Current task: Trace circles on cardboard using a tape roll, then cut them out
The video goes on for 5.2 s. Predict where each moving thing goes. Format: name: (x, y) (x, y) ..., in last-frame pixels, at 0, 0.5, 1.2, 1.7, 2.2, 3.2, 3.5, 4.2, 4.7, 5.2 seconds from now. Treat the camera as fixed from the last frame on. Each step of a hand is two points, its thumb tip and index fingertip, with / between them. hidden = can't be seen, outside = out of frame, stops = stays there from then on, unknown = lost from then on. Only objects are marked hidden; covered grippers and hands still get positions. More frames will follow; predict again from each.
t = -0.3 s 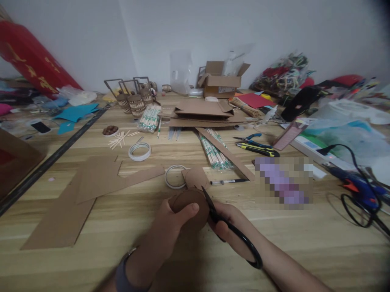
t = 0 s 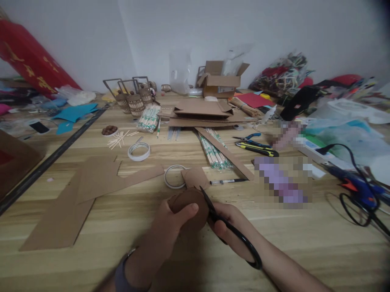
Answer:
right hand: (217, 223)/(210, 228) (217, 224)/(211, 229) (209, 223)/(208, 226) (213, 231)/(209, 227) (215, 229)/(213, 230) (213, 225)/(211, 234) (213, 224)/(212, 233) (214, 227)/(213, 236) (212, 233)/(208, 232) (216, 228)/(214, 232)

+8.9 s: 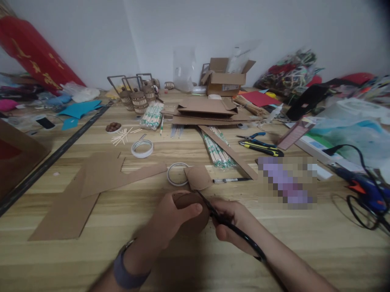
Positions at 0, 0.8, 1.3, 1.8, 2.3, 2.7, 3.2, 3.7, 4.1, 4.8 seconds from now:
left hand: (204, 207)/(201, 199) (205, 209)/(202, 201) (204, 210)/(201, 202) (203, 210)/(200, 201) (203, 211)/(198, 204) (203, 212)/(199, 206) (201, 200)/(197, 193) (203, 203)/(199, 195) (204, 205)/(200, 198) (204, 206)/(201, 200)
right hand: (216, 235)/(211, 228) (214, 234)/(214, 229) (210, 236)/(215, 231) (206, 236)/(215, 231) (201, 237)/(216, 234) (204, 234)/(216, 233) (208, 232)/(211, 226) (217, 231)/(205, 225) (216, 230)/(212, 229) (215, 227)/(215, 231)

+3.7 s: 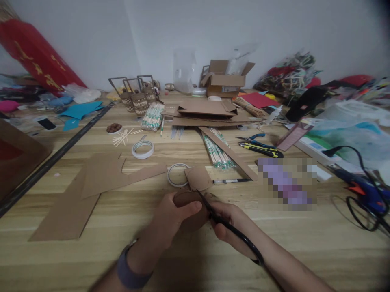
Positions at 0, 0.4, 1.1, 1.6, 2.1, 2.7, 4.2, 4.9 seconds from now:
left hand: (203, 203)/(199, 196) (204, 206)/(200, 199) (204, 207)/(201, 201) (202, 205)/(199, 199) (205, 208)/(205, 199) (205, 210)/(203, 201) (208, 218)/(207, 211) (208, 217)/(205, 210)
right hand: (217, 231)/(205, 225) (216, 231)/(212, 230) (215, 227)/(215, 232) (211, 225)/(217, 230) (210, 228)/(209, 228) unknown

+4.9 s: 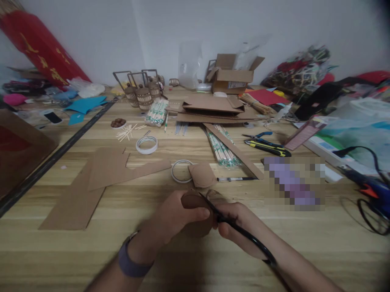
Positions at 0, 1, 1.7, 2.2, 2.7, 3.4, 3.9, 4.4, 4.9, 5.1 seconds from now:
round brown cardboard piece: (197, 214) (199, 217) (197, 203) (205, 214) (207, 221) (208, 221) (191, 198) (193, 201) (200, 210) (201, 211)
black scissors: (232, 225) (232, 225) (230, 219) (239, 205) (237, 205) (241, 209) (245, 214) (237, 218) (235, 221) (237, 223)
left hand: (214, 214)/(210, 206) (215, 218)/(213, 213) (208, 194)/(205, 189) (220, 209)/(219, 206) (221, 213)/(221, 217) (221, 213)/(223, 216) (204, 189)/(199, 187) (205, 193)/(200, 188) (212, 201)/(205, 193) (215, 204)/(209, 198)
right hand: (219, 229)/(223, 231) (212, 232)/(220, 232) (217, 223)/(209, 218) (214, 203)/(216, 201) (217, 202)/(219, 203) (218, 209)/(219, 210) (221, 212)/(228, 219) (218, 221)/(234, 225) (211, 226)/(207, 218) (215, 236)/(203, 216)

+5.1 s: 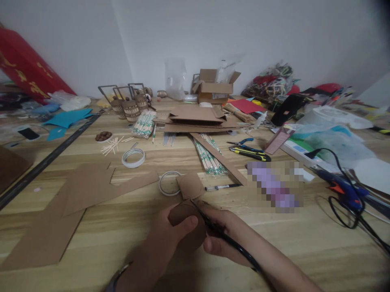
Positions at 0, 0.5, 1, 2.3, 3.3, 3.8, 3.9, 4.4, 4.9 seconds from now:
round brown cardboard piece: (187, 226) (187, 227) (186, 227) (186, 227) (185, 227) (186, 227) (186, 227) (184, 223) (181, 221)
left hand: (199, 217)/(196, 211) (199, 220)/(195, 211) (198, 220)/(197, 212) (197, 218)/(195, 213) (196, 216)/(197, 213) (195, 215)/(195, 214) (195, 215)/(195, 213) (192, 212)/(192, 203) (192, 209)/(190, 205)
right hand: (197, 254)/(189, 231) (199, 251)/(189, 238) (200, 248)/(191, 242) (202, 246)/(191, 245) (201, 252)/(201, 246) (202, 245)/(209, 245) (203, 245)/(209, 246) (202, 238)/(203, 241) (200, 244)/(195, 237)

